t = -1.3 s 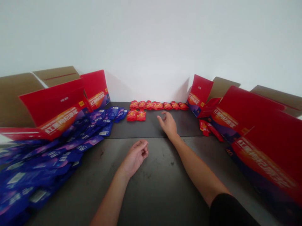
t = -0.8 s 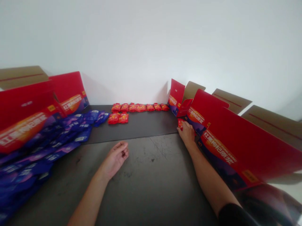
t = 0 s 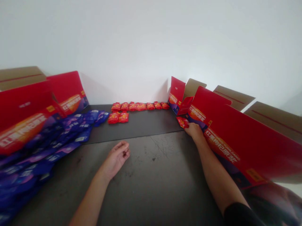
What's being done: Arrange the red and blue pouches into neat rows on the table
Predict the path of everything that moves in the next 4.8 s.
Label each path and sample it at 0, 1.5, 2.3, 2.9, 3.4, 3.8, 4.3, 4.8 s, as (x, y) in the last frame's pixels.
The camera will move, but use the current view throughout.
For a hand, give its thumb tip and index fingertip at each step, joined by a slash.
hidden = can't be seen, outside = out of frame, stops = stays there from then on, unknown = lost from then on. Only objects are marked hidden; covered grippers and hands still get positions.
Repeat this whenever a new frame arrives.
red pouch: (186, 125) (121, 149) (121, 117) stops
left hand: (129, 145)/(126, 146) (130, 146)/(133, 145) (130, 143)/(130, 143) stops
right hand: (185, 128)/(187, 126) (130, 148)/(127, 140) (125, 113)/(127, 116) (125, 113)/(128, 114) (124, 111)/(129, 112) (128, 113)/(130, 112) (128, 114)/(128, 113) (143, 112)/(146, 106)

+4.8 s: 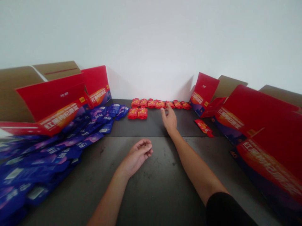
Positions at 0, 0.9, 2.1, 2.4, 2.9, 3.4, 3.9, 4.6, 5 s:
red pouch: (204, 127) (198, 123) (146, 137) (160, 122) (153, 116) (152, 115) stops
left hand: (151, 145)/(150, 144) (152, 147)/(151, 145) (146, 138)/(148, 136) (144, 138)/(146, 134) (146, 138)/(149, 136) (147, 139)/(150, 137) (147, 140)/(150, 137) (150, 143)/(150, 141) (150, 143)/(150, 142)
right hand: (164, 110)/(168, 105) (198, 125)/(195, 121) (151, 148)/(153, 149) (162, 128)/(160, 130) (154, 118)/(154, 117) (154, 117)/(155, 115) (154, 117)/(155, 115) (154, 115)/(155, 116) (154, 115)/(155, 118)

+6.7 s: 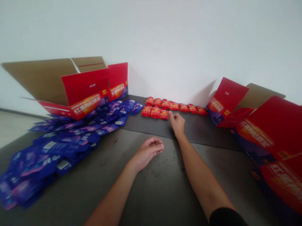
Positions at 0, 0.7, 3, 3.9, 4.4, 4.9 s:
blue pouch: hidden hidden (119, 125) (163, 145) (155, 149) (182, 124)
left hand: (164, 146)/(161, 144) (163, 143)/(158, 149) (165, 156)/(160, 160) (159, 144)/(163, 148) (153, 142)/(167, 153) (152, 141)/(170, 149)
right hand: (171, 112)/(171, 120) (166, 165)/(173, 176) (121, 121)/(121, 119) (163, 139)/(162, 139) (158, 148)/(156, 148) (181, 119)/(181, 120)

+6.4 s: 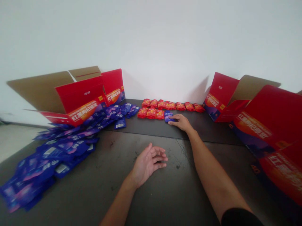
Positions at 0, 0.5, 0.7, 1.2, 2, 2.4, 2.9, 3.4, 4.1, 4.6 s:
blue pouch: hidden hidden hidden hidden (71, 151) (66, 142) (95, 123) (159, 147) (156, 131) (171, 113)
left hand: (152, 144)/(164, 152) (153, 144)/(164, 152) (154, 145)/(164, 153) (163, 155)/(162, 154) (163, 149)/(162, 148) (164, 151)/(163, 150) (161, 155)/(160, 153) (148, 140)/(160, 144) (152, 143)/(153, 137) (152, 143)/(155, 141)
right hand: (169, 123)/(169, 118) (169, 121)/(169, 116) (169, 121)/(169, 117) (94, 164)/(95, 155) (81, 152)/(72, 151) (76, 143)/(72, 142) (90, 127)/(92, 124) (153, 131)/(153, 127) (164, 139)/(162, 139) (174, 117)/(175, 119)

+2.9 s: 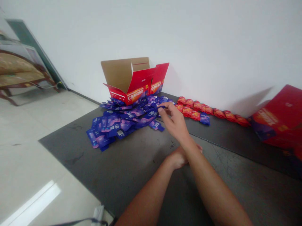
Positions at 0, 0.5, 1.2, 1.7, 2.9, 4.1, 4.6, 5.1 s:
blue pouch: (163, 106) (205, 143) (199, 129) (211, 117) (206, 118) stops
left hand: (205, 152)/(201, 150) (195, 135)/(202, 142) (195, 138)/(192, 134) (194, 138)/(195, 138) (198, 144)/(195, 141) (194, 139)/(191, 141) stops
right hand: (161, 108)/(158, 107) (207, 128)/(202, 124) (209, 139)/(202, 138) (214, 122)/(214, 124) (211, 120)/(211, 121) (155, 131)/(157, 123) (159, 128)/(158, 128) (156, 129)/(159, 123)

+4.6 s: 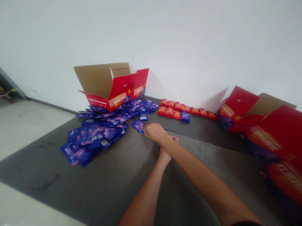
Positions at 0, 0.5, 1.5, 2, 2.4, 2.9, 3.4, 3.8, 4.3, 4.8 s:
blue pouch: (139, 127) (142, 127) (183, 135) (186, 130) (206, 121) (195, 121) stops
left hand: (179, 138)/(177, 139) (178, 137)/(176, 138) (185, 141)/(185, 140) (184, 140)/(182, 138) (184, 140)/(182, 139) (183, 140)/(182, 140) (184, 141)/(182, 142) (185, 141)/(183, 142) stops
right hand: (145, 132)/(145, 132) (142, 133)/(145, 126) (187, 129)/(181, 126) (190, 132)/(186, 135) (209, 120)/(205, 123) (197, 120)/(199, 121) (196, 119)/(199, 120) (196, 119)/(199, 121) (197, 118)/(200, 121) (201, 117)/(203, 119)

